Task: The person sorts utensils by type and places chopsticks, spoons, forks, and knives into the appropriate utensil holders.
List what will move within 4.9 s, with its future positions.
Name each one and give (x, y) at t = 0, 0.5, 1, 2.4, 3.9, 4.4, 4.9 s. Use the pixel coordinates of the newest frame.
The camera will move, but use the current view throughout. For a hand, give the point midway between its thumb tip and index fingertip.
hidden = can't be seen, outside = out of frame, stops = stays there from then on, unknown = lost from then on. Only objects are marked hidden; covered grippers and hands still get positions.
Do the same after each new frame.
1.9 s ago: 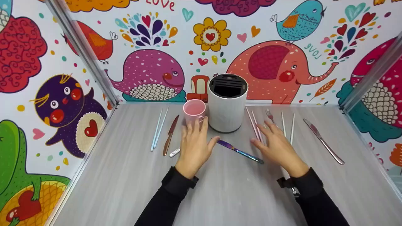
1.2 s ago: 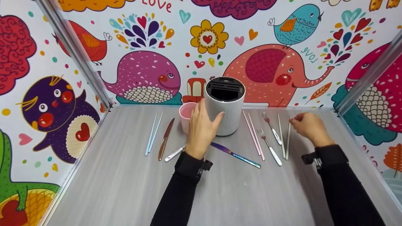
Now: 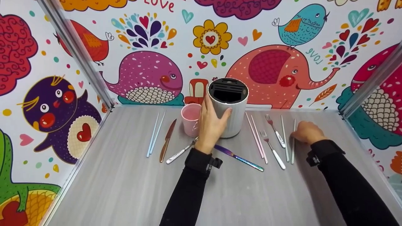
pale green chopstick: (293, 142) (297, 141) (298, 136) (280, 83) (247, 91) (245, 93) (242, 94)
right hand: (295, 139) (294, 139) (293, 132) (280, 84) (248, 92) (244, 96) (241, 102)

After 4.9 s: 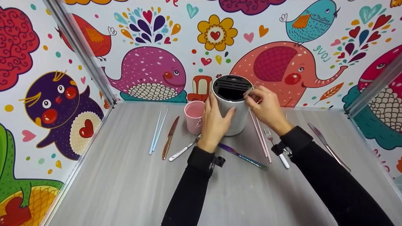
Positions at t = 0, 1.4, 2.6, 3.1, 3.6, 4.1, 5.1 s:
pale green chopstick: (292, 142) (292, 142) (288, 138) (290, 139) (294, 136) (292, 126) (295, 109)
right hand: (246, 100) (275, 110) (287, 135) (289, 135) (291, 135) (290, 124) (296, 110)

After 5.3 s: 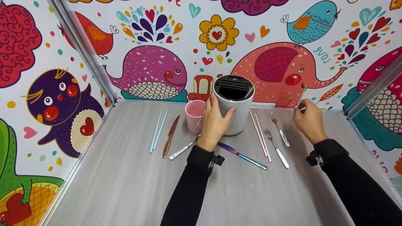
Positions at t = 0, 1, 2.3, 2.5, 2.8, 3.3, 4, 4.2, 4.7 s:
pale green chopstick: (299, 102) (295, 92) (281, 82) (277, 83) (270, 87) (260, 91) (258, 90) (257, 90) (253, 91)
right hand: (297, 110) (294, 91) (279, 85) (274, 86) (268, 89) (261, 94) (258, 93) (256, 93) (250, 96)

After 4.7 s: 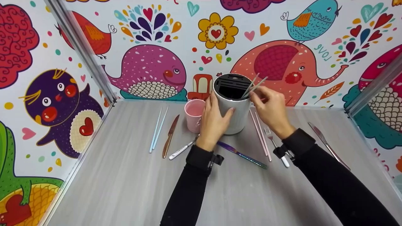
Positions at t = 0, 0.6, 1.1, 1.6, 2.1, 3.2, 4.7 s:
fork with patterned white handle: (282, 133) (282, 133) (282, 133) (282, 133) (282, 133) (282, 128) (261, 106)
right hand: (250, 95) (250, 99) (260, 100) (272, 107) (278, 125) (280, 134) (253, 116)

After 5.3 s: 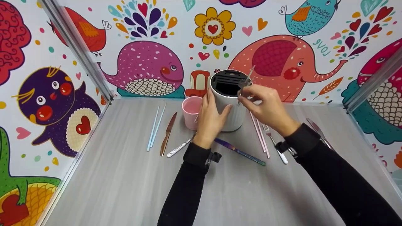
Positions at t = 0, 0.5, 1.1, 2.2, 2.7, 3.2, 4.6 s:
fork with patterned white handle: (241, 93) (232, 80) (223, 77) hidden hidden hidden hidden
right hand: (239, 100) (230, 85) (222, 83) (219, 95) (229, 99) (247, 112) (273, 145)

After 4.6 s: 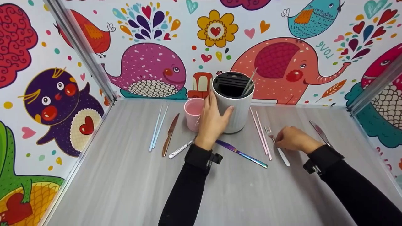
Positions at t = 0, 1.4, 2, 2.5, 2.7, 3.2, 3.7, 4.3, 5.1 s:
fork with white handle: (278, 146) (278, 138) (273, 121) (262, 111) (255, 107) (248, 93) (245, 85) (232, 85) hidden
right hand: (275, 147) (277, 139) (271, 124) (258, 116) (251, 114) (245, 100) (243, 90) (231, 88) (220, 92)

